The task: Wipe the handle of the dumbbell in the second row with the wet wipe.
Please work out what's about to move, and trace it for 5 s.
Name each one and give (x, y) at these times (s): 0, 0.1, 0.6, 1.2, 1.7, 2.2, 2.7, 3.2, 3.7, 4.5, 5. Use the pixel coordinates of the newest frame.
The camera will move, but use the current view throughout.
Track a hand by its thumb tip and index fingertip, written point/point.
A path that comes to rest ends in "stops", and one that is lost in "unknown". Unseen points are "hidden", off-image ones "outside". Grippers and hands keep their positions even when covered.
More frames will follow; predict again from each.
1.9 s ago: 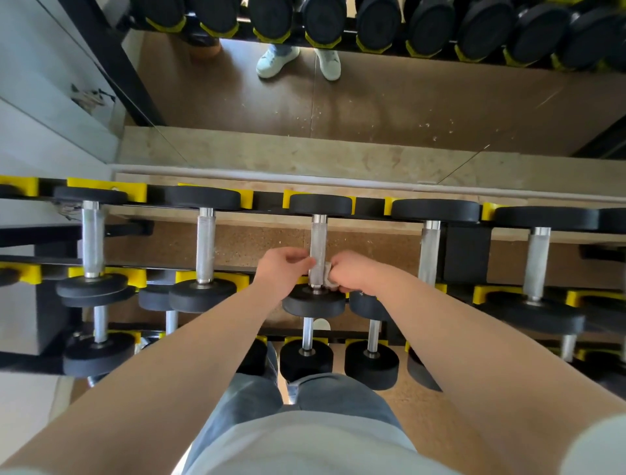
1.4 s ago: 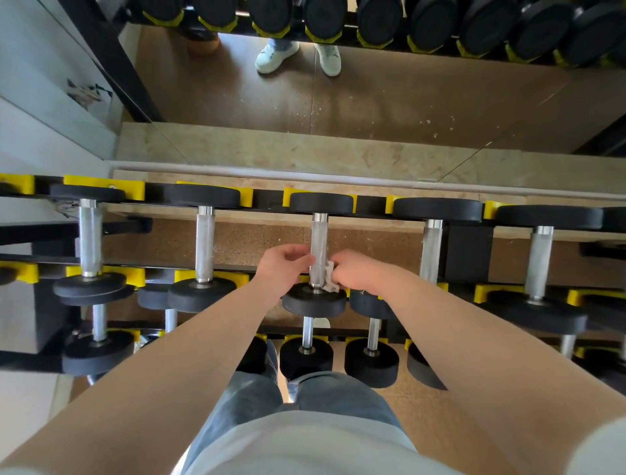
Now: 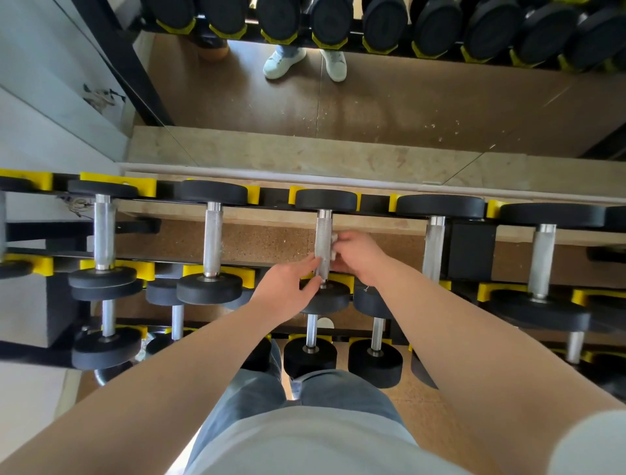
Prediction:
crumpled white wet wipe: (334, 247) (333, 266) (332, 266) (331, 266) (320, 273) (315, 270) (317, 275) (346, 262) (342, 265) (339, 294) (424, 283)
left hand: (317, 274)/(320, 251) (318, 274)/(321, 249) (327, 284)/(322, 249) (322, 257)/(314, 239) (310, 261)/(321, 246) (309, 260)/(315, 248) (319, 257)/(315, 247) (319, 252)/(317, 246) (307, 256)/(309, 256) (315, 279)/(316, 283) (405, 267)/(400, 287)
right hand: (333, 249)/(321, 245) (334, 270)/(326, 273) (331, 266)/(322, 269) (334, 265)/(327, 265) (324, 274)/(317, 268) (322, 266)/(312, 263) (324, 279)/(315, 278) (345, 259)/(341, 252) (341, 261)/(336, 253) (345, 289)/(340, 280) (433, 277)/(427, 264)

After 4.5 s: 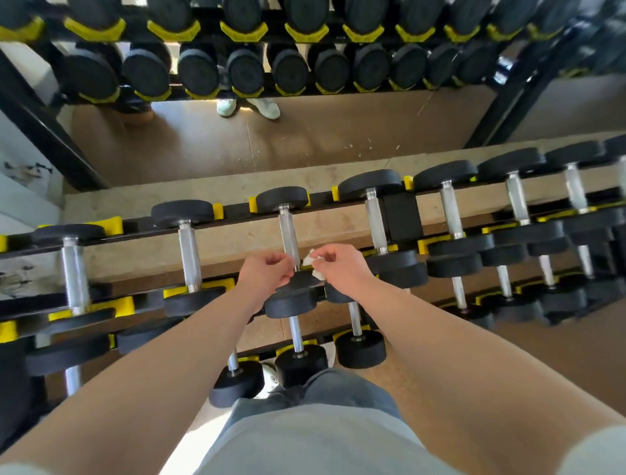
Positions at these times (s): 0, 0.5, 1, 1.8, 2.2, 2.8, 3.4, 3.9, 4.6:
crumpled white wet wipe: (313, 263) (374, 236) (390, 218) (386, 235) (388, 237) (388, 241) (384, 239) (386, 238) (380, 207)
left hand: (290, 256)/(292, 259) (357, 229)/(358, 245) (359, 215)/(360, 230) (358, 221)/(357, 221) (358, 225)/(355, 225) (368, 229)/(370, 226) (363, 234)/(363, 220) (374, 232)/(372, 228) (372, 238)/(370, 231)
right hand: (316, 257)/(310, 252) (379, 228)/(372, 222) (393, 209)/(385, 206) (389, 238)/(379, 233) (392, 244)/(387, 241) (395, 246)/(388, 247) (389, 238)/(386, 235) (388, 236)/(382, 238) (389, 197)/(378, 195)

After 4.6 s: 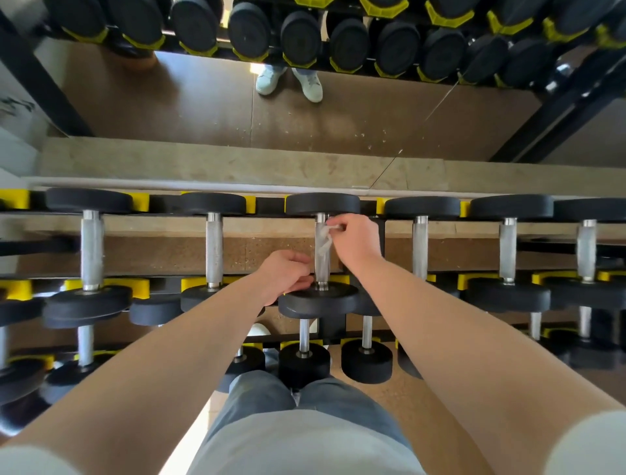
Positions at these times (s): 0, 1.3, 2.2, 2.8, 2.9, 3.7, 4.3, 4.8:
crumpled white wet wipe: (327, 235) (333, 250) (321, 247) (312, 229) (312, 252) (311, 267) (311, 262) (317, 273)
left hand: (309, 269)/(311, 260) (306, 262)/(311, 252) (315, 244)/(315, 245) (310, 231)/(314, 224) (313, 256)/(313, 250) (310, 264)/(315, 259) (310, 258)/(319, 251) (322, 280)/(318, 281)
right hand: (338, 225)/(328, 219) (332, 256)/(322, 251) (333, 256)/(320, 238) (339, 257)/(330, 241) (338, 256)/(330, 243) (346, 265)/(339, 252) (341, 263)/(329, 257) (339, 261)/(330, 257)

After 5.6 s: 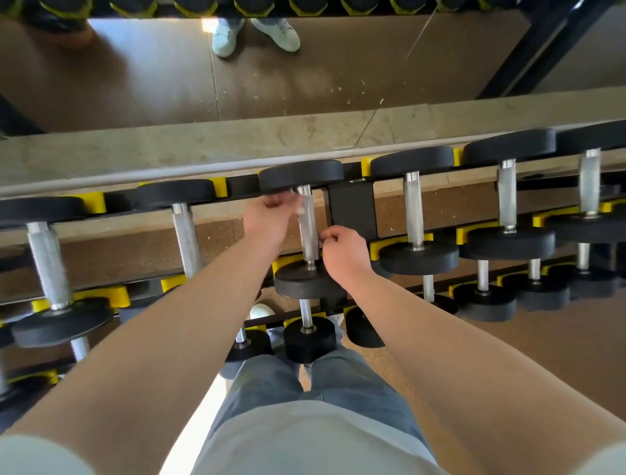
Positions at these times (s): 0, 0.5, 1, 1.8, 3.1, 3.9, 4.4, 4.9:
crumpled white wet wipe: (298, 205) (311, 245) (305, 252) (313, 246) (310, 238) (321, 230) (320, 227) (307, 258)
left hand: (302, 197)/(296, 197) (321, 231)/(319, 229) (314, 249)/(301, 252) (301, 243)/(306, 234) (298, 257)/(307, 238) (301, 251)/(302, 243) (300, 254)/(305, 244) (299, 248)/(299, 244)
right hand: (330, 237)/(318, 234) (332, 238)/(320, 228) (320, 245)/(316, 223) (314, 240)/(311, 241) (313, 249)/(314, 245) (319, 227)/(319, 218) (318, 223)/(317, 208) (308, 259)/(307, 252)

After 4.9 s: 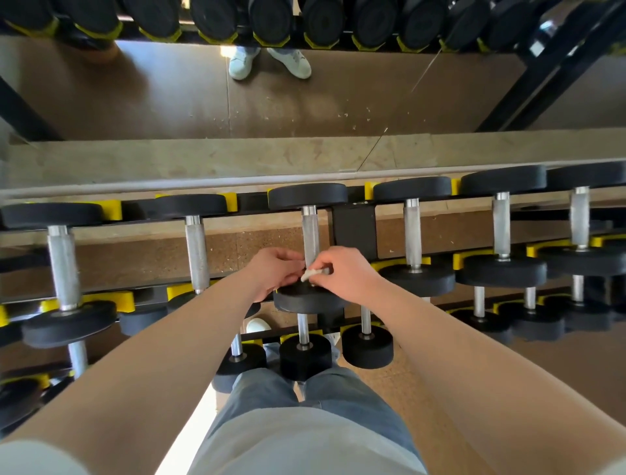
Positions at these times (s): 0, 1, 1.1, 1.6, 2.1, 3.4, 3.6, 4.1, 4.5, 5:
crumpled white wet wipe: (310, 274) (308, 249) (308, 244) (304, 262) (303, 266) (321, 233) (324, 272) (329, 271) (324, 225) (315, 230)
left hand: (302, 264)/(302, 261) (276, 257)/(278, 245) (276, 259)/(277, 244) (273, 254)/(270, 244) (276, 250)/(277, 250) (303, 260)/(310, 249) (302, 266)/(308, 260) (303, 268)/(309, 248) (302, 268)/(310, 249) (299, 261)/(309, 240)
right hand: (311, 275)/(310, 269) (313, 258)/(303, 235) (313, 247)/(307, 232) (308, 265)/(304, 258) (303, 263)/(299, 258) (318, 233)/(320, 236) (327, 266)/(330, 274) (326, 265)/(320, 270) (321, 214)/(322, 204) (314, 228)/(315, 221)

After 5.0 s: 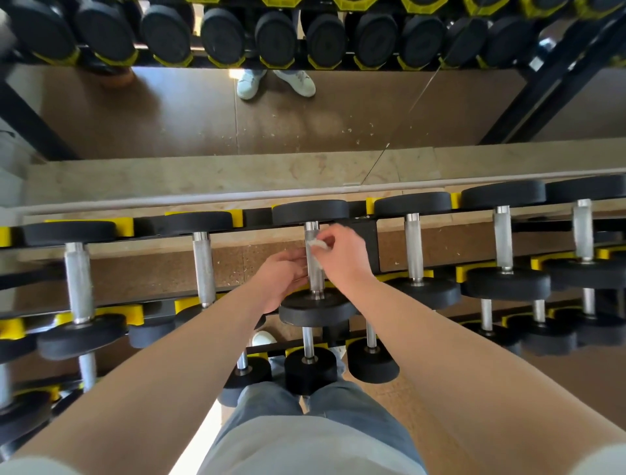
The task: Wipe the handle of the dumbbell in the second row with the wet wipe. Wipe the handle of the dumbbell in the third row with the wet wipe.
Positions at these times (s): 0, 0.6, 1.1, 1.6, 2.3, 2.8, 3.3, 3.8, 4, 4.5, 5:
crumpled white wet wipe: (317, 245) (327, 241) (298, 247) (308, 284) (304, 261) (306, 280) (313, 269) (373, 269) (407, 265) (458, 265) (449, 261)
left hand: (301, 275)/(311, 255) (300, 274)/(307, 270) (289, 246)/(294, 239) (307, 291)/(302, 294) (304, 267)/(310, 258) (295, 280)/(302, 286) (316, 268)/(317, 266) (362, 272)/(368, 263) (395, 262)/(403, 259) (444, 253)/(448, 252) (434, 245)/(437, 242)
right hand: (316, 243)/(316, 236) (326, 239)/(326, 232) (330, 258)/(321, 249) (329, 272)/(322, 265) (330, 269)/(322, 269) (331, 268)/(324, 270) (315, 273)/(315, 257) (378, 269)/(376, 260) (414, 259)/(407, 252) (467, 265)/(454, 247) (455, 260)/(442, 252)

